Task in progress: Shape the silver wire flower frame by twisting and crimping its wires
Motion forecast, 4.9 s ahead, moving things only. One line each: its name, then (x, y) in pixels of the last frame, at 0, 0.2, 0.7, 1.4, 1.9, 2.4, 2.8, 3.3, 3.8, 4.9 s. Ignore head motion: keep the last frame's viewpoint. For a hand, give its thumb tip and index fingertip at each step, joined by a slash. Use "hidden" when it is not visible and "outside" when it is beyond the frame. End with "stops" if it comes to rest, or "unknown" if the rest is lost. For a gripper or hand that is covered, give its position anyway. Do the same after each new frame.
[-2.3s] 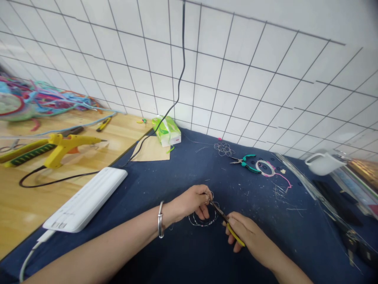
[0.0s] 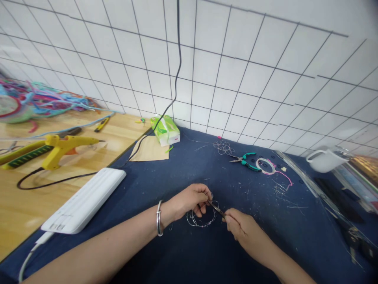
silver wire flower frame: (202, 213) (202, 213) (201, 212) (201, 210) (202, 209) (203, 207) (204, 207) (207, 205) (208, 204) (208, 208)
yellow-handled pliers: (226, 217) (225, 217) (226, 221) (224, 219) (224, 220) (221, 214) (223, 212) (223, 211) (224, 209) (225, 208)
left hand: (209, 199)/(212, 200) (208, 199)/(212, 200) (206, 199)/(210, 200) (206, 196)/(210, 198) (206, 194)/(210, 196) (206, 192)/(210, 194) (205, 194)/(210, 194) (209, 192)/(211, 193) (211, 194)/(211, 192) (210, 202)/(209, 195)
right hand: (228, 217)/(231, 229) (228, 215)/(230, 228) (228, 215)/(225, 229) (229, 211)/(221, 223) (228, 213)/(221, 224) (226, 207)/(219, 219) (227, 205)/(221, 218) (227, 207)/(224, 221) (228, 209)/(228, 222) (231, 212)/(228, 217)

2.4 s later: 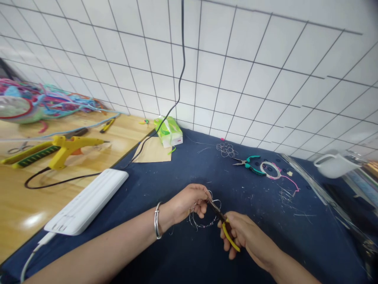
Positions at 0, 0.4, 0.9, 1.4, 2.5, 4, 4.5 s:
yellow-handled pliers: (224, 222) (226, 220) (226, 218) (226, 216) (228, 215) stops
left hand: (208, 198)/(212, 200) (207, 199)/(213, 199) (211, 197)/(213, 198) (213, 199)/(213, 198) (212, 207)/(211, 200) (209, 205)/(212, 201) (209, 203)/(212, 200)
right hand: (229, 214)/(221, 226) (230, 212)/(223, 225) (229, 215)/(226, 229) (230, 216)/(231, 230) (234, 219)/(231, 225) (234, 225)/(232, 226) (234, 223)/(235, 223)

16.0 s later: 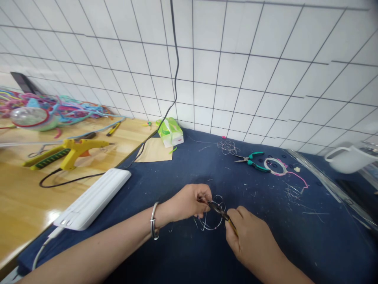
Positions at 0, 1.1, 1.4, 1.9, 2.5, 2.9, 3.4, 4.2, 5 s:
left hand: (208, 209)/(210, 204) (211, 211)/(209, 205) (212, 211)/(211, 204) (210, 211)/(210, 204) (209, 209)/(210, 205) (209, 202)/(210, 205) (208, 201)/(208, 204) (205, 201)/(207, 207) (206, 204)/(207, 208)

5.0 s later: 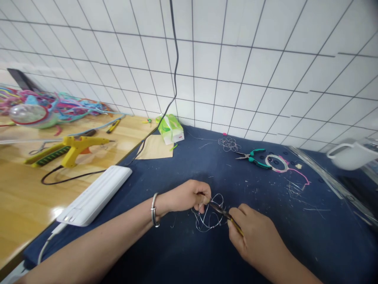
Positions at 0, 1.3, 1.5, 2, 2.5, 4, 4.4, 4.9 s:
silver wire flower frame: (209, 213) (212, 209) (211, 209) (211, 212) (208, 201) (210, 197) (214, 199) (214, 198)
yellow-handled pliers: (229, 216) (229, 213) (228, 213) (228, 216) (238, 199) hidden (229, 194) (229, 194)
left hand: (208, 201)/(208, 205) (211, 198)/(210, 201) (210, 199)/(210, 201) (207, 201)/(210, 203) (205, 190)/(206, 192) (208, 187)/(209, 188) stops
right hand: (234, 221)/(233, 223) (232, 219)/(232, 217) (232, 219)/(231, 217) (230, 222)/(231, 222) (241, 205)/(238, 200) (222, 206)/(210, 200) (223, 212)/(211, 207) (222, 214)/(210, 208)

